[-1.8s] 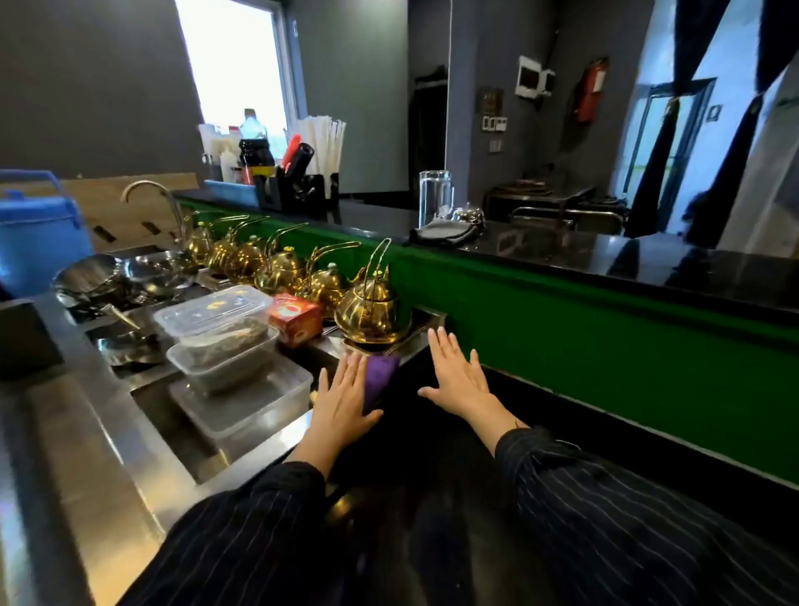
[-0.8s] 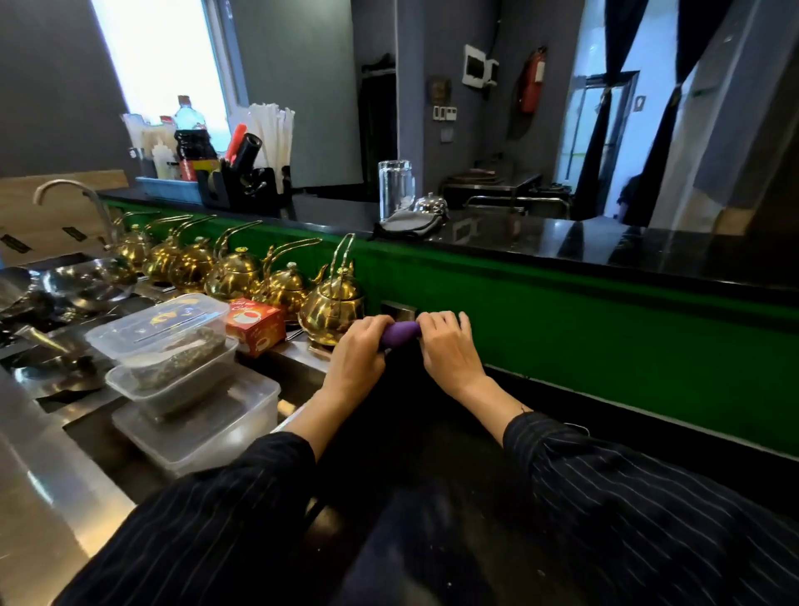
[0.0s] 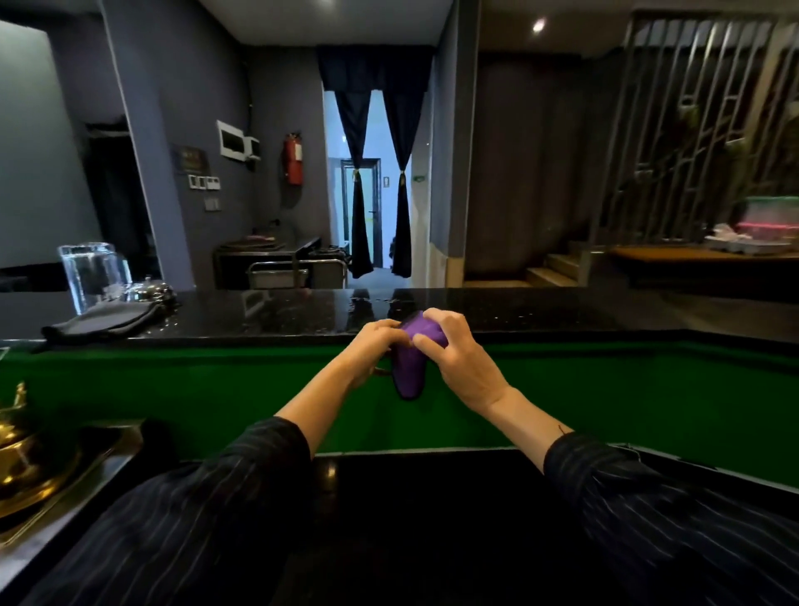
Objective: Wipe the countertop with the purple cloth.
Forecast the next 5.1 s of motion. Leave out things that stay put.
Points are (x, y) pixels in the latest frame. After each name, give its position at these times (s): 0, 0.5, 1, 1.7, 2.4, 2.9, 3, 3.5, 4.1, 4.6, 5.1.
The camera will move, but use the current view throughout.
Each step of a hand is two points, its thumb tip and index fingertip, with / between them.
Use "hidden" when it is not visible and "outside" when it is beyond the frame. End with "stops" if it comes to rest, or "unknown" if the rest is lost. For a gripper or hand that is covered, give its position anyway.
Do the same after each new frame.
purple cloth: (412, 352) (431, 345) (450, 311) (483, 307) (469, 299) (508, 301) (502, 301) (538, 302) (557, 302) (481, 304) (435, 295)
left hand: (416, 343)/(415, 335) (417, 327)/(419, 317) (433, 292)/(424, 290) (416, 297)/(421, 293) (403, 298)/(403, 291) (436, 334)/(434, 307) (434, 338)/(435, 311) (435, 334)/(437, 312) (433, 334)/(437, 313) (427, 333)/(429, 304) (331, 352)/(329, 328)
right hand: (429, 352)/(418, 334) (460, 351)/(441, 318) (476, 302)/(458, 284) (430, 310)/(445, 299) (425, 310)/(432, 300) (451, 303)/(465, 291) (450, 308)/(459, 296) (484, 301)/(500, 293) (515, 307)/(526, 299) (433, 310)/(442, 301) (391, 292)/(406, 290)

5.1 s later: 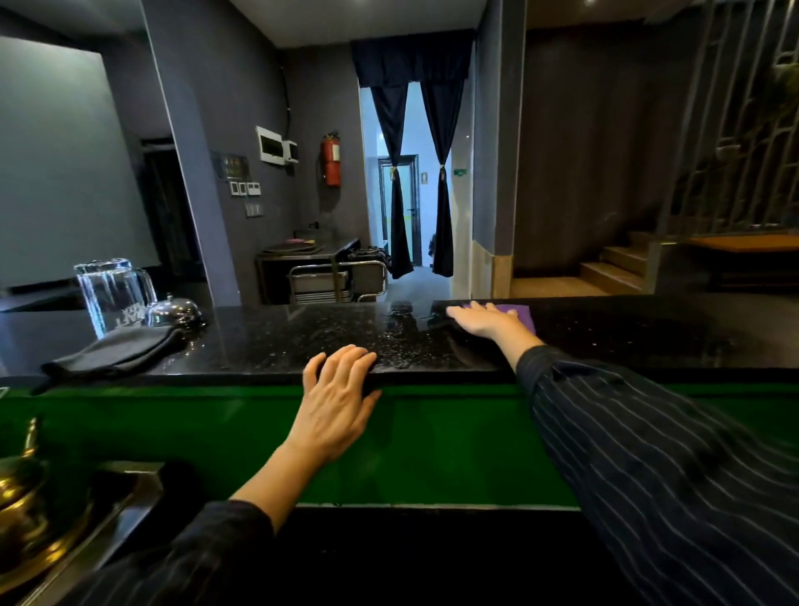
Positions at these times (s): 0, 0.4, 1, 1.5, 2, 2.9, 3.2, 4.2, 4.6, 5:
purple cloth: (503, 314) (480, 315) (427, 313) (443, 307) (410, 316) (403, 331) (352, 345) (405, 323) (347, 309) (347, 318)
left hand: (374, 394)/(370, 360) (377, 393)/(374, 353) (353, 388)/(359, 346) (329, 371)/(324, 341) (320, 395)/(307, 350) (279, 442)/(291, 358) (269, 440)/(293, 360) (255, 366)/(264, 345) (272, 371)/(267, 342) (272, 372)/(262, 344)
right hand: (446, 310)/(463, 305) (431, 321)/(445, 310) (383, 328)/(399, 313) (384, 310)/(420, 300) (360, 328)/(378, 313) (349, 349)/(362, 330) (315, 380)/(316, 346) (355, 335)/(373, 320) (290, 323)/(325, 310) (310, 331)/(328, 315)

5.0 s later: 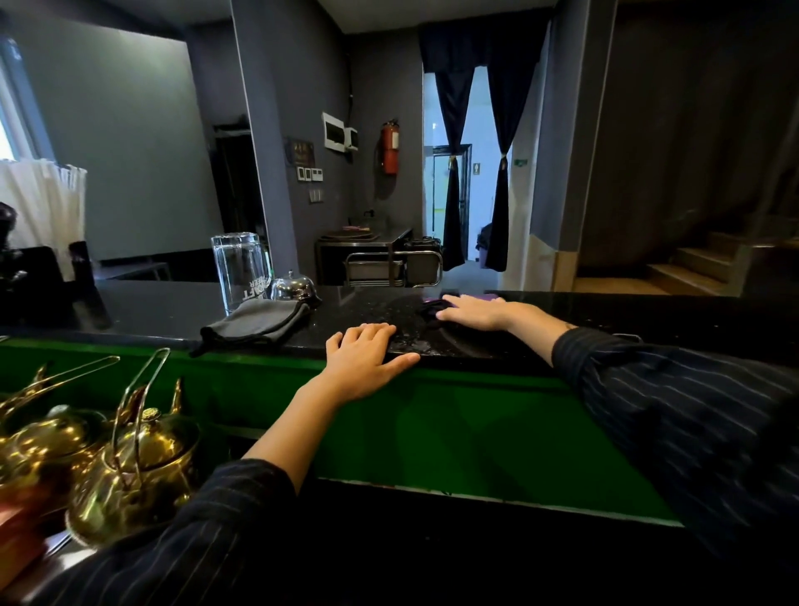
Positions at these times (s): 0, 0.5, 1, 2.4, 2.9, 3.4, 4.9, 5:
purple cloth: (468, 302) (459, 320) (524, 339) (681, 317) (505, 299) (558, 301) (473, 326) (516, 328)
left hand: (415, 351)/(394, 323) (425, 373)/(415, 313) (429, 401)/(419, 330) (482, 343)/(476, 327) (482, 341)/(476, 324) (449, 374)/(425, 334) (378, 407)/(377, 331) (399, 407)/(406, 327)
right hand: (435, 313)/(444, 298) (414, 349)/(406, 317) (455, 352)/(458, 333) (609, 318)/(620, 306) (456, 311)/(473, 301) (502, 312)/(511, 300) (425, 349)/(429, 326) (475, 346)/(476, 323)

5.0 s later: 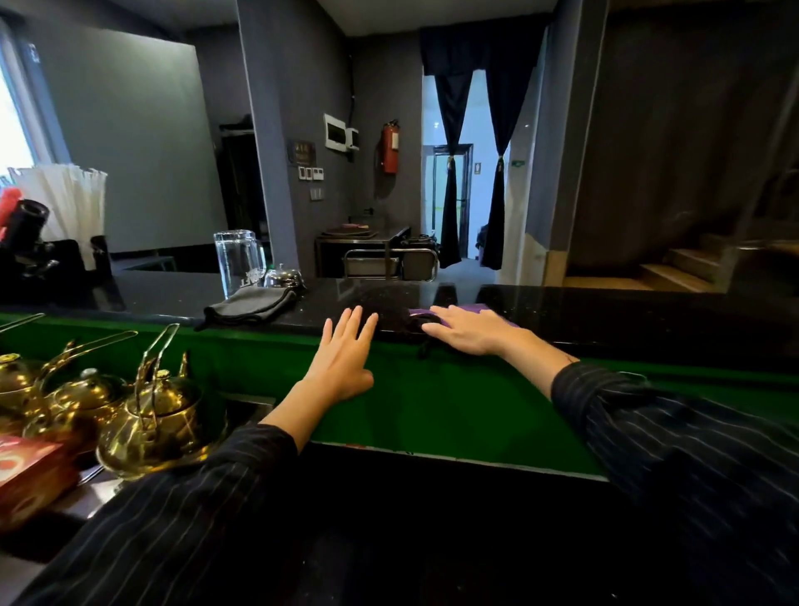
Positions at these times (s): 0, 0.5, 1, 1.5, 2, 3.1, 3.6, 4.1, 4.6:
purple cloth: (459, 311) (530, 322) (652, 331) (759, 323) (653, 309) (631, 298) (654, 314) (780, 326) (679, 332)
left hand: (363, 372)/(371, 309) (419, 382)/(429, 317) (507, 350)/(486, 319) (607, 331)/(591, 315) (597, 329)/(583, 323) (585, 321)/(590, 318) (587, 318)/(589, 319) (602, 330)/(590, 319) (599, 342)/(582, 320)
right hand: (423, 325)/(430, 308) (469, 314)/(484, 309) (583, 327)/(596, 319) (680, 316)/(696, 308) (592, 316)/(592, 305) (593, 304)/(592, 294) (595, 312)/(596, 301) (702, 320)/(706, 312) (613, 332)/(617, 316)

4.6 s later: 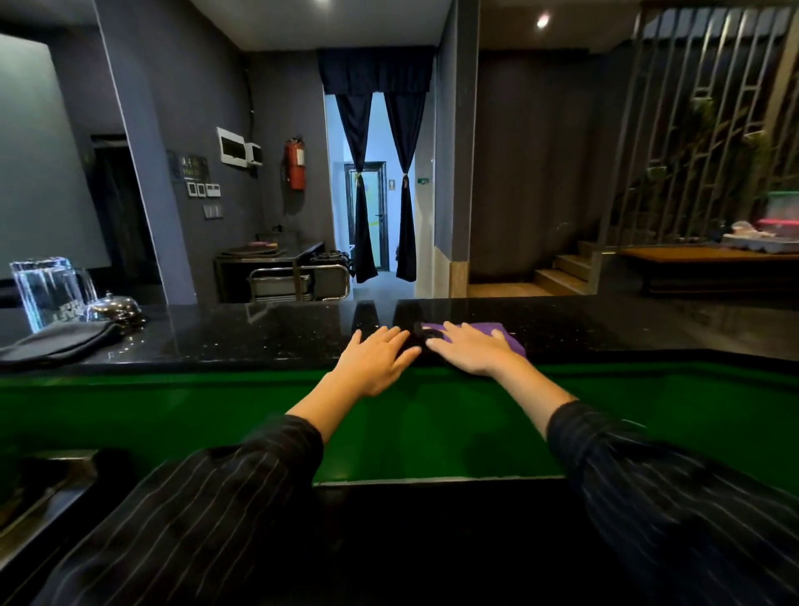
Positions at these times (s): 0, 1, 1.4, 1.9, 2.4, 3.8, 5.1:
purple cloth: (483, 334) (425, 317) (331, 307) (328, 312) (238, 316) (281, 345) (539, 337)
left hand: (414, 350)/(407, 330) (249, 396)/(259, 337) (253, 401)/(265, 339) (170, 426)/(179, 347) (158, 423)/(180, 348) (189, 405)/(201, 345) (404, 395)/(408, 328)
right hand: (428, 339)/(440, 323) (367, 315)/(396, 308) (271, 308)/(303, 303) (279, 317)/(303, 307) (173, 321)/(204, 316) (221, 370)/(222, 336) (497, 339)/(506, 340)

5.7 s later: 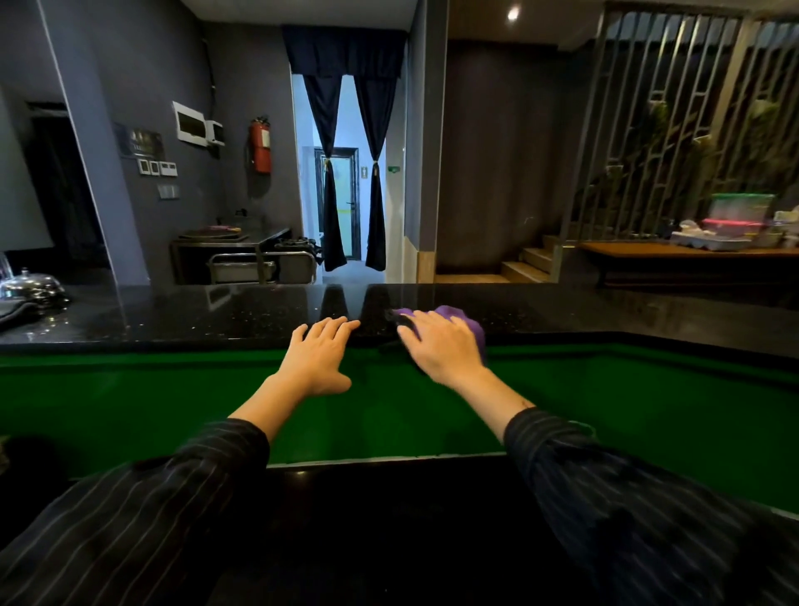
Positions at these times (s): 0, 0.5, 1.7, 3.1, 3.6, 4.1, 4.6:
purple cloth: (449, 322) (503, 312) (386, 295) (440, 309) (292, 303) (280, 290) (241, 295)
left hand: (345, 380)/(356, 316) (357, 385)/(361, 317) (365, 340)/(355, 322) (238, 385)/(268, 320) (213, 388)/(248, 324) (132, 385)/(143, 320) (25, 412)/(52, 333)
right hand: (403, 323)/(407, 321) (445, 308)/(460, 299) (337, 303)/(345, 296) (383, 302)/(407, 299) (221, 308)/(246, 298) (216, 285)/(254, 282) (191, 302)/(220, 294)

